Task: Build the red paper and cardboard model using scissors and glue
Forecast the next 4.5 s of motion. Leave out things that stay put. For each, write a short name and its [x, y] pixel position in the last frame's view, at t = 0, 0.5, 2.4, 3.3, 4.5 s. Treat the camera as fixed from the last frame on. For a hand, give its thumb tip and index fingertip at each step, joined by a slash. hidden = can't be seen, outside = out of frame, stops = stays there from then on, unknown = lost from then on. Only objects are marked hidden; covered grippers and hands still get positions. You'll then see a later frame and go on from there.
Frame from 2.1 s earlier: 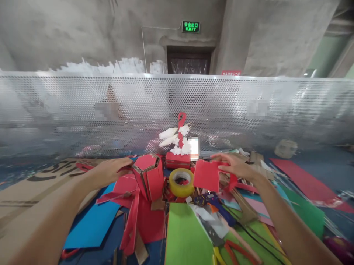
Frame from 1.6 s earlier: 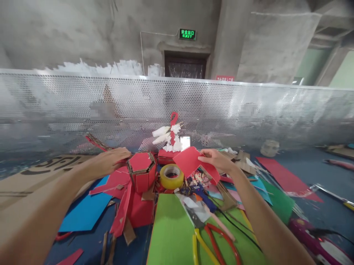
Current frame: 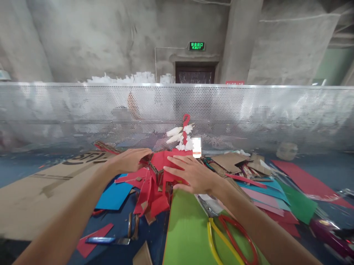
left hand: [147, 163]/[148, 162] [147, 163]/[148, 162] [145, 166]/[165, 156] [142, 168]/[171, 161] [143, 168]/[168, 160]
right hand: [173, 188]/[165, 168] [180, 174]/[168, 166] [173, 186]/[168, 167] [178, 182]/[169, 170] [184, 178]/[175, 168]

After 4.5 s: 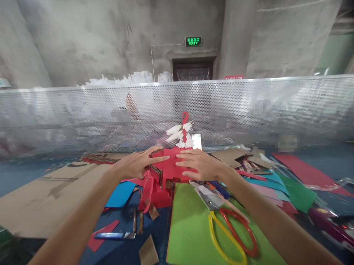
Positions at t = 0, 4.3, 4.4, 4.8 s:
pale wooden pencil: [236, 211] [181, 142] stops
right hand: [184, 174]/[175, 165] [175, 145]/[173, 151] [175, 145]/[172, 152] [177, 145]/[175, 151]

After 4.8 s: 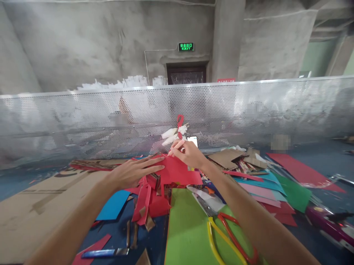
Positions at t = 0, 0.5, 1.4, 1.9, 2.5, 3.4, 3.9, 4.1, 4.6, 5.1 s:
notched red paper sheet: [176, 170] [176, 170] [174, 167] [174, 167] [174, 167] [174, 167] [174, 168] [174, 167] [174, 168] [171, 163]
pale wooden pencil: [177, 146] [177, 147] [180, 154] [180, 155] [181, 155] [181, 155] [181, 158] [182, 155] [180, 158] [174, 166]
right hand: [172, 149]/[171, 155] [172, 150]/[172, 154] [177, 155]/[171, 157] [178, 157]/[170, 158] [178, 156]/[172, 160] [179, 157]/[173, 163] [179, 158]/[173, 165] [179, 157]/[173, 163] [178, 160]/[172, 165] [171, 169]/[163, 174]

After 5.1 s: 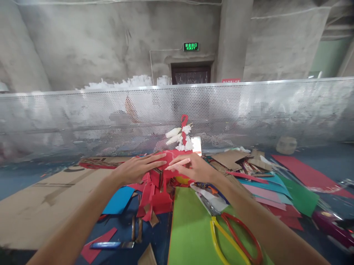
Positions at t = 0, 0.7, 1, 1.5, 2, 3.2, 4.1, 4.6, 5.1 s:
red hexagonal cardboard model: [158, 177] [157, 177] [157, 177] [158, 177] [160, 171] [146, 166] [143, 164] stops
notched red paper sheet: [175, 162] [174, 165] [174, 164] [179, 167] [191, 166] [178, 188] [177, 179] [170, 173] [181, 174]
pale wooden pencil: [179, 164] [184, 160] [180, 163] [184, 149] [203, 147] [188, 165] [210, 173] [194, 225] [192, 228]
left hand: [138, 169]/[166, 162] [138, 170]/[166, 162] [139, 170]/[166, 162] [144, 172]/[168, 164] [141, 171]/[166, 162] [135, 166]/[137, 146] [171, 181]/[166, 182] [164, 177]/[161, 172] [175, 180]/[170, 182]
right hand: [176, 167]/[168, 172] [181, 164]/[175, 168] [179, 166]/[172, 170] [182, 158]/[181, 154] [197, 156]/[200, 151] [186, 178]/[189, 173] [203, 172]/[200, 172] [181, 213]/[184, 209] [189, 183]/[191, 179]

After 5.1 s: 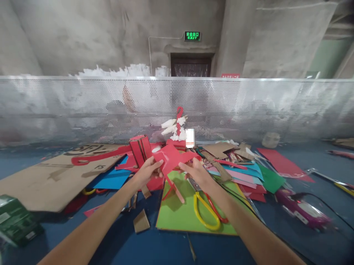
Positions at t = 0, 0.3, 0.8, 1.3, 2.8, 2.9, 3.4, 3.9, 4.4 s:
notched red paper sheet: [172, 158] [172, 162] [166, 161] [160, 156] [152, 149] [152, 149] [157, 154] stops
scissors with yellow and red handles: [201, 197] [201, 197] [201, 197] [203, 197] [189, 175] [189, 175] [187, 176] stops
left hand: [166, 162]/[163, 165] [166, 166]/[166, 168] [167, 167]/[163, 170] [162, 161]/[158, 165] [157, 155]/[155, 157] [158, 156]/[157, 158] [163, 159]/[161, 163] stops
right hand: [178, 165]/[181, 163] [181, 166]/[184, 164] [185, 172]/[185, 168] [202, 205]/[205, 190] [185, 180]/[188, 183] [184, 181]/[187, 184] [180, 182]/[189, 185] [179, 179]/[186, 184] [179, 178]/[185, 184]

